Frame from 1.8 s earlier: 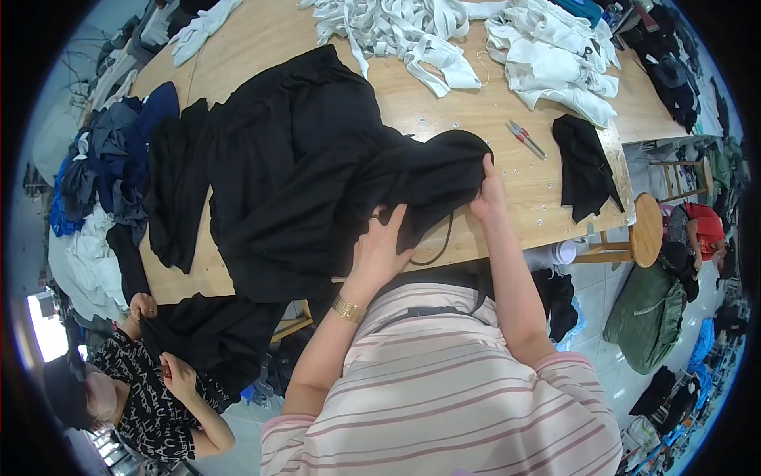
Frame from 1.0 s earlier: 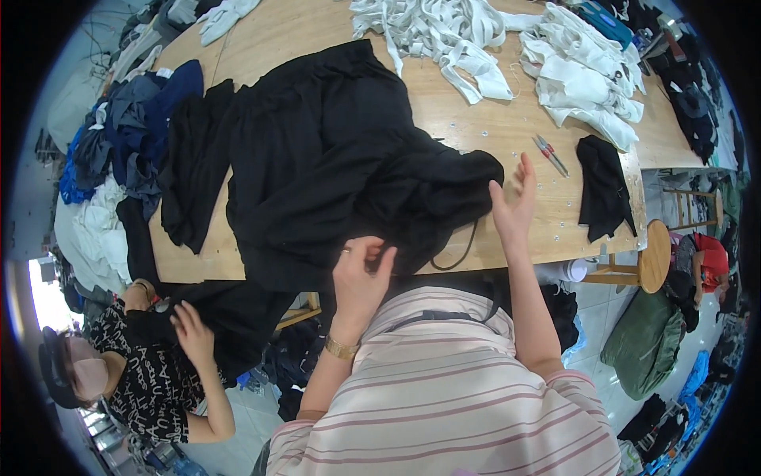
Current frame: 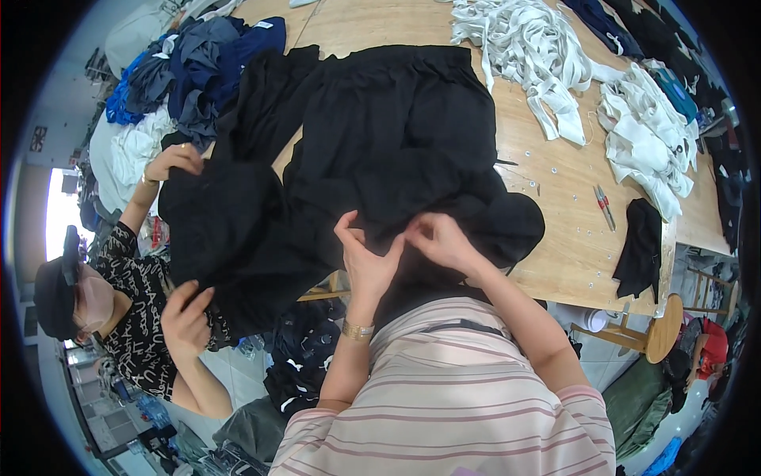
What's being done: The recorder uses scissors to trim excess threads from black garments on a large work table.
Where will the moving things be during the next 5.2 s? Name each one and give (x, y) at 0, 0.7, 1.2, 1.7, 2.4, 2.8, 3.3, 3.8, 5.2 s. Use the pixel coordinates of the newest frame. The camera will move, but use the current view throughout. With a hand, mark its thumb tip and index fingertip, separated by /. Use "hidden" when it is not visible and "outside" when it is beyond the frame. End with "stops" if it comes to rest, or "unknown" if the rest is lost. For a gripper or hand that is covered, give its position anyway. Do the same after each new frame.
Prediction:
black garment: (416, 214) (404, 223) (407, 221) (412, 211) (416, 221) (416, 231) (419, 240) (411, 242) (411, 232)
left hand: (398, 241)/(358, 214) (338, 240)/(345, 233) (396, 258)/(375, 258) (389, 216)/(373, 195) (312, 264)/(314, 256) (330, 282)/(336, 279) (367, 240)/(384, 240) (362, 230)/(386, 229) (426, 274)/(411, 258)
right hand: (408, 236)/(411, 233) (423, 213)/(420, 204) (429, 220)/(432, 217) (430, 228)/(423, 202) (442, 213)/(441, 201) (403, 292)/(401, 276) (417, 311)/(400, 298) (428, 242)/(431, 254) (439, 229)/(436, 235)

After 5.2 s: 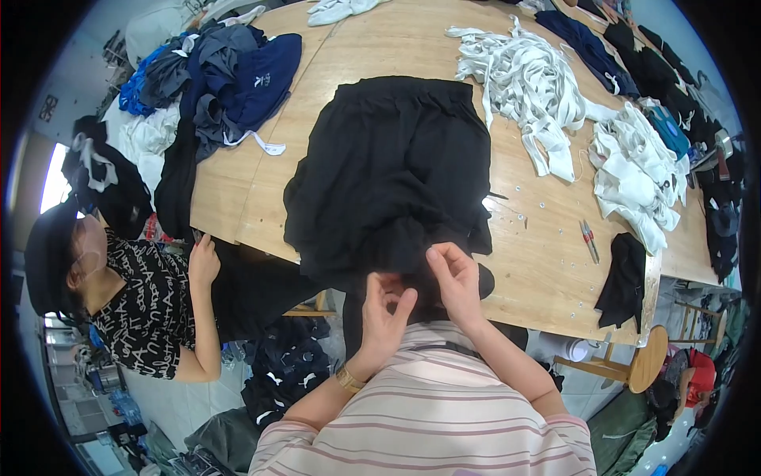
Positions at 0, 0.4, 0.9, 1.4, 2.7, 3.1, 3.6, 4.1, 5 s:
black garment: (402, 252) (400, 255) (399, 256) (445, 255) (454, 239) (459, 257) (448, 248) (449, 250) (444, 246)
left hand: (413, 293)/(400, 277) (350, 253)/(345, 247) (382, 261)/(376, 246) (473, 300)/(489, 271) (432, 218)/(430, 204) (470, 229)/(470, 196) (425, 202)/(439, 180) (443, 214)/(452, 197) (422, 213)/(429, 180)
right hand: (429, 251)/(425, 257) (438, 283)/(452, 248) (432, 267)/(429, 259) (378, 277)/(377, 243) (517, 148)/(524, 160) (510, 151)/(515, 160) (498, 158)/(510, 164) (479, 148)/(494, 155) (467, 169)/(471, 171)

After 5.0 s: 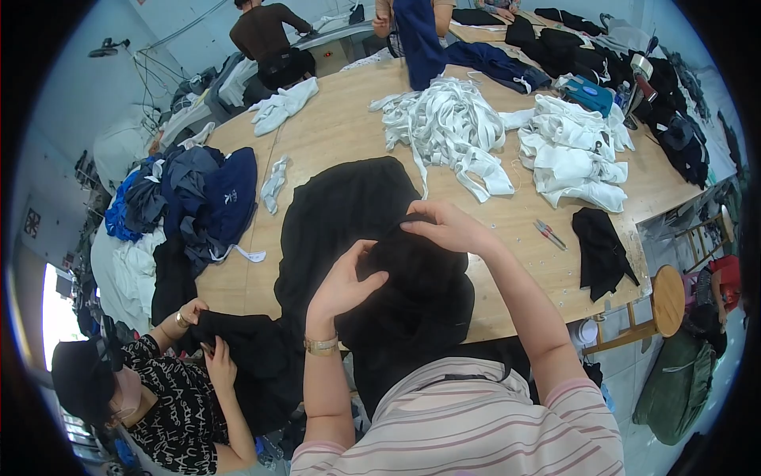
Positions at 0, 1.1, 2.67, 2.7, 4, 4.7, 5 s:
black garment: (410, 295) (406, 293) (384, 292) (384, 291) (428, 275) (433, 262) (427, 268)
left hand: (385, 275)/(381, 247) (380, 259)/(384, 242) (378, 259)/(371, 217) (377, 259)/(369, 215) (385, 222)/(391, 239) (375, 226)/(371, 204) (366, 212)/(371, 194)
right hand: (404, 227)/(410, 228) (404, 237)/(402, 228) (398, 327)/(386, 299) (400, 339)/(389, 308) (469, 226)/(455, 216) (487, 202)/(465, 188) (470, 212)/(456, 204)

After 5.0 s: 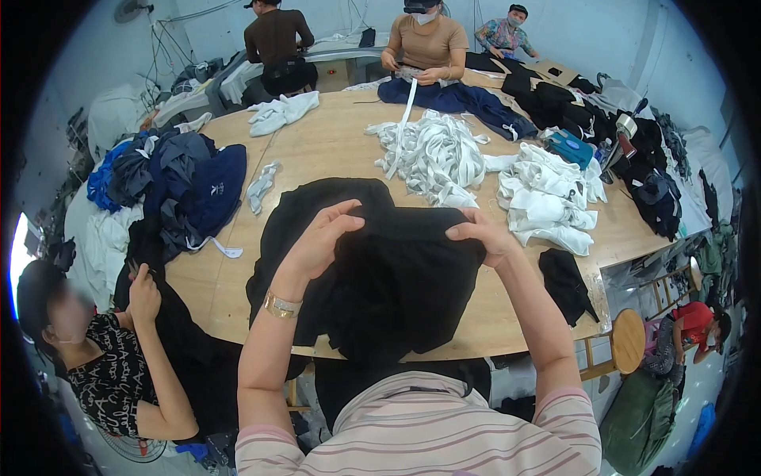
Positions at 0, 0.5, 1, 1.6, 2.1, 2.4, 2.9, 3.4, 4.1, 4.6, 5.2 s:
black garment: (404, 280) (399, 281) (396, 282) (417, 289) (409, 310) (409, 310) (412, 307) (415, 311) (420, 327) (424, 319) (420, 321)
left hand: (355, 219)/(361, 204) (362, 239)/(367, 223) (377, 243)/(370, 230) (416, 266)/(413, 277) (449, 240)/(461, 221) (438, 245)/(415, 240) (409, 275)/(432, 253) (422, 279)/(432, 265) (416, 312)/(450, 277) (426, 303)/(434, 295) (424, 290)/(445, 257)
right hand: (450, 233)/(438, 226) (451, 242)/(442, 237) (441, 244)/(437, 239) (449, 246)/(443, 247) (428, 264)/(416, 251) (416, 267)/(406, 246) (408, 286)/(394, 265) (422, 277)/(406, 270) (449, 282)/(425, 275) (460, 281)/(437, 276) (449, 283)/(426, 278)

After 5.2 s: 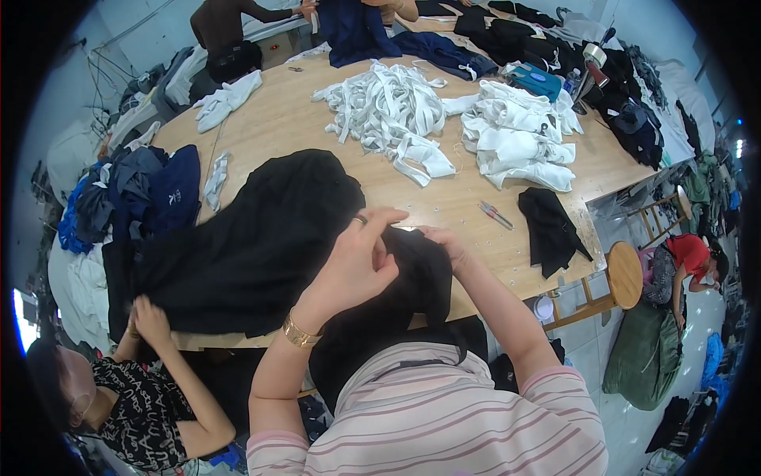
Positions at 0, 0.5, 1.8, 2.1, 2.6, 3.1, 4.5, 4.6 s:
black garment: (395, 292) (380, 290) (375, 279) (374, 278) (365, 274) (367, 282) (377, 278) (384, 274)
left hand: (390, 260)/(406, 220) (392, 249)/(389, 247) (393, 242)/(377, 233) (382, 234)/(369, 224) (348, 220)/(344, 205) (335, 229)/(345, 213) (344, 245)/(325, 231) (340, 255)/(326, 242)
right hand: (422, 243)/(396, 242) (403, 228)/(394, 224) (397, 221)/(402, 212) (400, 224)/(406, 213) (388, 251)/(401, 238) (386, 234)/(380, 225) (421, 219)/(422, 213) (431, 212)/(437, 209)

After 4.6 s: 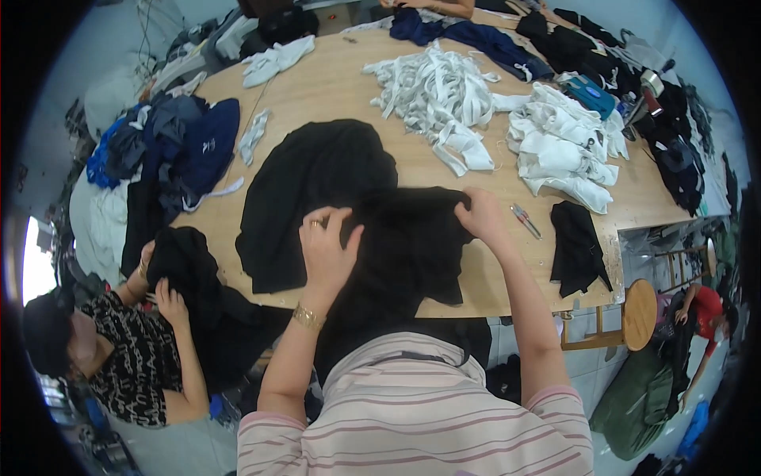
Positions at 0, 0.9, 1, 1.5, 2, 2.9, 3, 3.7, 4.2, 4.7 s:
black garment: (398, 256) (413, 258) (418, 258) (417, 261) (417, 261) (418, 254) (407, 250) (348, 299) (384, 253) (357, 294)
left hand: (360, 229)/(348, 213) (371, 309)/(362, 280) (372, 309)/(364, 284) (373, 324)/(365, 295) (376, 315)/(366, 289) (373, 284)/(343, 255) (400, 298)/(377, 261) (370, 249)/(387, 247) (385, 249)/(382, 230) (357, 244)/(367, 239)
right hand: (460, 204)/(466, 202) (479, 283)/(485, 262) (480, 287)/(486, 265) (477, 304)/(485, 286) (480, 291)/(486, 272) (478, 237)/(485, 234) (455, 208)/(465, 207) (339, 264)/(336, 246) (399, 220)/(401, 204) (379, 258)/(376, 238)

